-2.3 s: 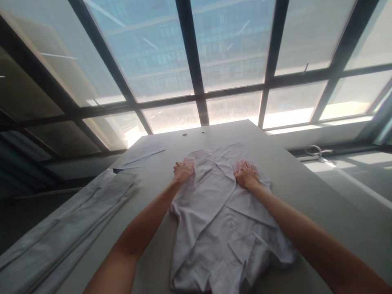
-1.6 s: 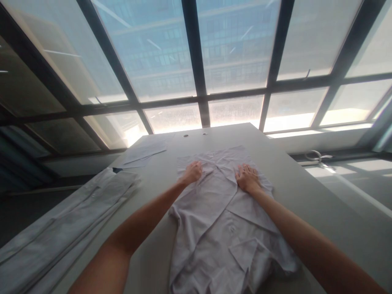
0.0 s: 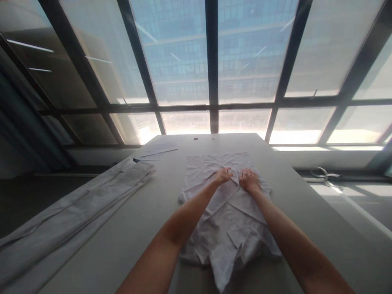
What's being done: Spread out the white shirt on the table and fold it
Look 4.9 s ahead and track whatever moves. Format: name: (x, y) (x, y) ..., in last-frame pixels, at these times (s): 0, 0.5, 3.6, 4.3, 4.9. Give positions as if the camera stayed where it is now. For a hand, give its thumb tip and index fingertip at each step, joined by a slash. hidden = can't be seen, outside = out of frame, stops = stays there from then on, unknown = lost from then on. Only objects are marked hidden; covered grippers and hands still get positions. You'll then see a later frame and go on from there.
white shirt: (225, 207) (225, 203) (224, 207) (230, 228) (228, 208)
left hand: (231, 174)/(231, 168) (183, 157)/(179, 154) (216, 287)/(210, 260) (216, 293)/(227, 288) (237, 232)/(235, 213)

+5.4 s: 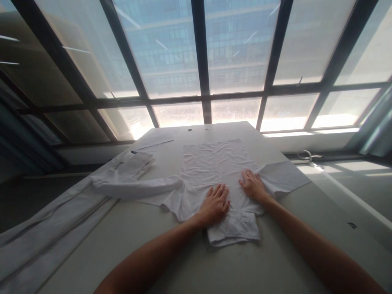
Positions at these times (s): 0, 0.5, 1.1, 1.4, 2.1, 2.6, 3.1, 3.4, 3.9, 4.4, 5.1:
left hand: (229, 202)/(229, 189) (229, 203)/(229, 189) (225, 202)/(228, 191) (223, 200)/(227, 191) (221, 199)/(226, 190) (219, 196)/(225, 191) (213, 194)/(217, 186) (210, 192)/(215, 184) stops

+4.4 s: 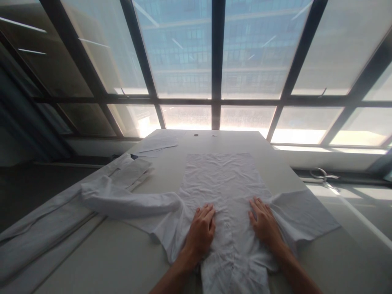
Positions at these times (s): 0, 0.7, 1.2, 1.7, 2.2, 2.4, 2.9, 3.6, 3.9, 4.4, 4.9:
left hand: (211, 221)/(218, 210) (212, 222)/(218, 210) (211, 222)/(218, 211) (212, 222)/(218, 211) (212, 222)/(218, 211) (212, 222)/(219, 211) (212, 222)/(218, 211) (222, 228)/(224, 211) (221, 229)/(224, 211) (221, 229)/(220, 206) (231, 221)/(224, 202)

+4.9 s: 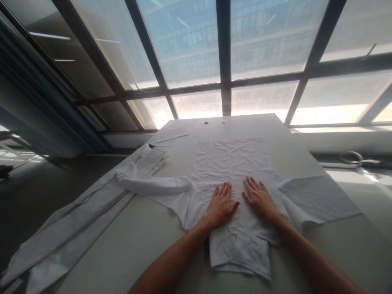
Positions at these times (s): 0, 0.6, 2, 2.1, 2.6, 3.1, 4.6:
left hand: (237, 201)/(231, 184) (211, 190)/(205, 179) (232, 198)/(234, 186) (232, 198)/(234, 186) (232, 199)/(235, 186) (210, 201)/(209, 187) (237, 206)/(240, 192)
right hand: (244, 192)/(243, 180) (246, 190)/(246, 178) (235, 198)/(233, 185) (237, 199)/(237, 185) (253, 199)/(254, 185) (253, 199)/(254, 185) (246, 208)/(245, 193)

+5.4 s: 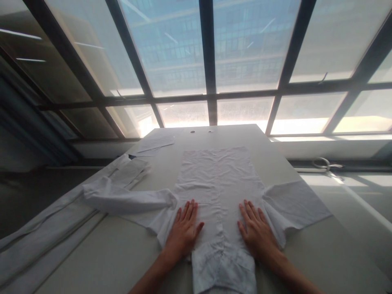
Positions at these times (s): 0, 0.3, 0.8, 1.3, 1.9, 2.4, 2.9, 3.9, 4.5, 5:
left hand: (202, 222)/(199, 204) (206, 214)/(202, 198) (219, 207)/(217, 194) (218, 208)/(215, 193) (211, 209)/(214, 194) (206, 196)/(205, 184) (204, 183)/(200, 175) (215, 195)/(217, 185) unknown

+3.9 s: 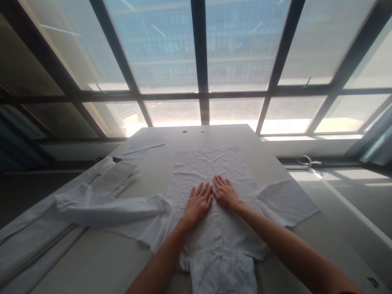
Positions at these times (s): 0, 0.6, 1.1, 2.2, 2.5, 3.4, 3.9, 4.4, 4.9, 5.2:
right hand: (214, 189)/(214, 178) (235, 168)/(237, 161) (211, 188)/(206, 181) (211, 189)/(205, 186) (210, 189)/(203, 184) (229, 162)/(230, 156) (213, 167)/(212, 160) (226, 152)/(229, 148) (214, 180)/(213, 172) (215, 187)/(214, 178)

